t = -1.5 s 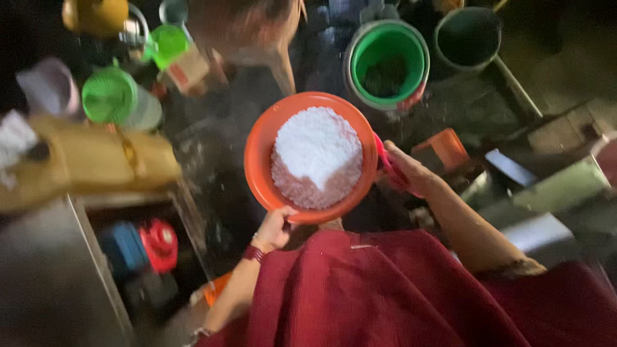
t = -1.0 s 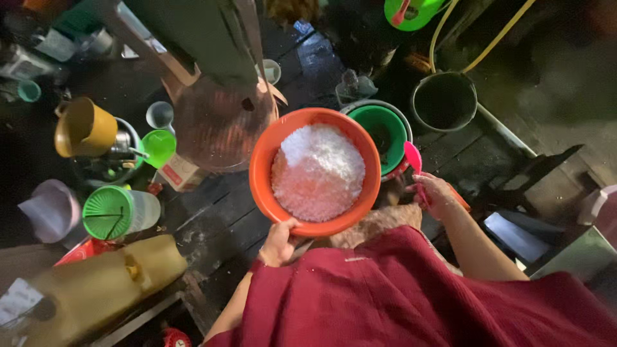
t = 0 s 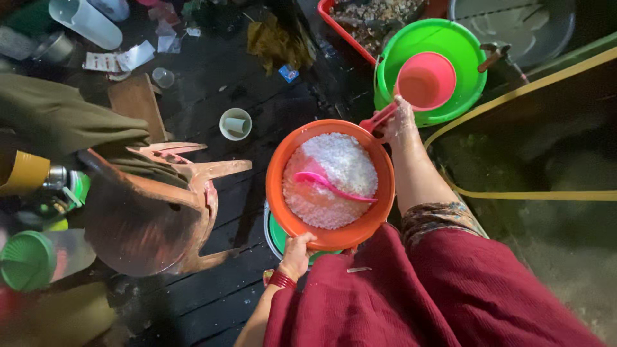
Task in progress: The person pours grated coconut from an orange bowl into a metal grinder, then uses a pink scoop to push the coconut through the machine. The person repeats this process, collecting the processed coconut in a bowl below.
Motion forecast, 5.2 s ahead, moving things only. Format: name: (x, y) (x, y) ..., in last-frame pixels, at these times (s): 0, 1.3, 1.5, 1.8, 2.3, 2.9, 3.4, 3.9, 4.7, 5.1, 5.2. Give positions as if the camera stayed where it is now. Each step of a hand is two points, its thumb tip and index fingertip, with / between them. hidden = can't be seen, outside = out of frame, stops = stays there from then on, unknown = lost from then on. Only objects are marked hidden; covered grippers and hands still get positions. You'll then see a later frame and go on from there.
orange plastic bowl: (331, 184) (339, 143) (342, 153) (348, 162) (348, 175) (341, 181) (322, 198) (335, 162) (263, 235) outside outside
pink plastic spoon: (330, 186) (330, 186) (330, 186) (330, 186) (330, 186) (330, 186) (330, 186) (330, 186) outside outside outside
pink water dipper: (422, 84) (399, 91) (394, 98) (383, 128) (404, 123) (431, 89) (424, 89) (388, 116) (361, 105) hidden hidden
left hand: (311, 235)/(314, 231) (326, 193)/(323, 186) (328, 201)/(327, 193) (332, 204)/(329, 194) (326, 227)/(326, 219) (319, 238)/(319, 232) (309, 247)/(310, 243) (322, 214)/(318, 207) (267, 296)/(265, 286) outside outside
right hand: (398, 93)/(388, 102) (421, 130)/(422, 124) (415, 140)/(419, 132) (416, 166)/(424, 160) (429, 180)/(440, 175) (434, 136)/(442, 136) (431, 110)/(434, 113) (420, 160)/(420, 153) (264, 252)/(266, 240) outside/(118, 337) outside

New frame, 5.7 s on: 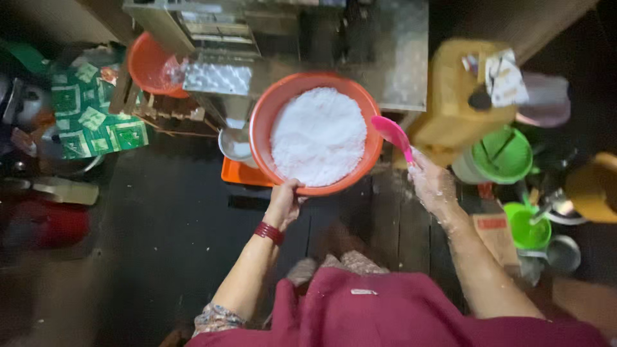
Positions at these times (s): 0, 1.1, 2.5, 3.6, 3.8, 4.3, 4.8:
orange plastic bowl: (316, 133) (316, 106) (320, 98) (307, 110) stops
pink plastic spoon: (400, 143) (301, 91) (299, 104) outside outside (336, 96) (285, 83)
left hand: (300, 180)/(299, 176) (274, 130)/(274, 120) (277, 109)/(278, 108) (257, 118)/(257, 111) (258, 116)/(258, 110) (255, 106)/(256, 102) (252, 114)/(255, 112)
right hand: (411, 164)/(411, 141) (323, 120)/(325, 123) (320, 135)/(326, 139) outside outside (326, 130)/(329, 131) (318, 123)/(317, 122)

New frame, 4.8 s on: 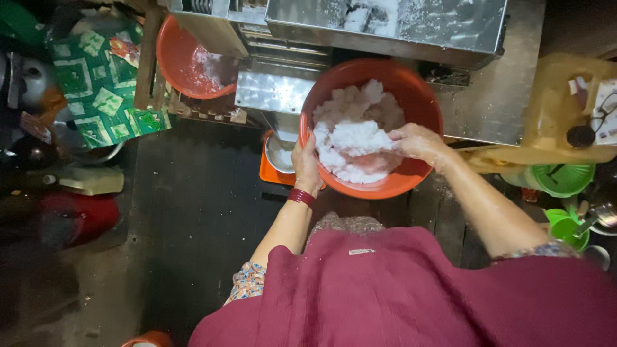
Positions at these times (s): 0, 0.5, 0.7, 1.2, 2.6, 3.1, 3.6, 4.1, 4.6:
orange plastic bowl: (371, 128) (373, 130) (373, 129) (374, 128) outside outside outside outside outside
pink plastic spoon: (388, 143) (497, 35) outside (422, 93) outside outside outside outside outside
left hand: (311, 135)/(311, 127) (315, 141)/(312, 128) (316, 141)/(312, 129) (316, 140)/(314, 130) outside outside outside outside outside
right hand: (390, 150)/(384, 145) (517, 59)/(502, 56) (481, 10)/(481, 0) (431, 123)/(441, 120) outside outside outside outside outside

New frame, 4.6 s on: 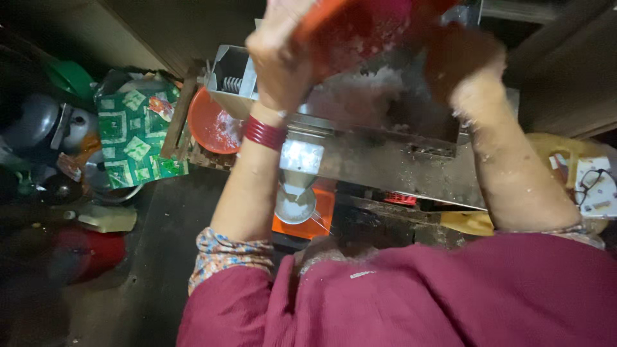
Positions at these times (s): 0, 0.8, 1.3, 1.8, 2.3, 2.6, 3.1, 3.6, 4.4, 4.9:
orange plastic bowl: (371, 29) (381, 64) (400, 122) (611, 201) (556, 153) (525, 125) stops
pink plastic spoon: (390, 10) (483, 70) (545, 110) outside (587, 226) (522, 185) (391, 101) (388, 74) (396, 112) (380, 96)
left hand: (310, 29)/outside (314, 81)/(324, 55) (341, 108)/(316, 83) (330, 74)/(296, 42) (314, 76)/(274, 45) (313, 88)/(278, 49) (297, 79)/(291, 56) (309, 83)/(304, 54) (308, 90)/(306, 54) (308, 89)/(306, 55)
right hand: (429, 53)/(428, 41) (459, 62)/(459, 62) (528, 104)/(542, 95) (596, 236)/(596, 237) (579, 220)/(565, 213) outside/(611, 174) (414, 102)/(426, 101) (401, 80)/(411, 83) (421, 125)/(432, 123) (382, 106)/(397, 96)

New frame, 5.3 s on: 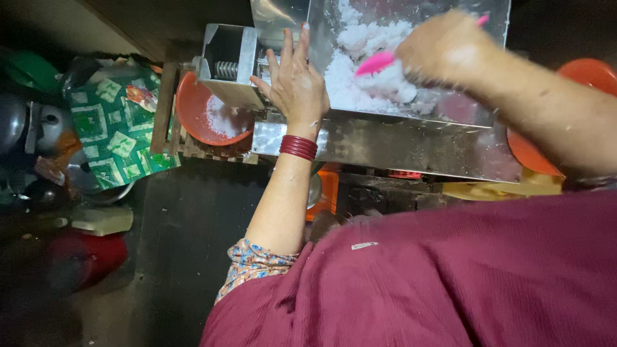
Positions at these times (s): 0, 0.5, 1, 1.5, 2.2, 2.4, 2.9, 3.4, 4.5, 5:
pink plastic spoon: (388, 60) (387, 54) (385, 69) (393, 54) (387, 69) (400, 67) (412, 53) (401, 51) hidden hidden
right hand: (412, 74)/(426, 69) (405, 59)/(405, 52) (395, 85)/(417, 76) (414, 71)/(419, 69) (404, 77)/(406, 74) (429, 67)/(437, 65) (432, 74)/(439, 71) (419, 58)/(423, 62) unknown

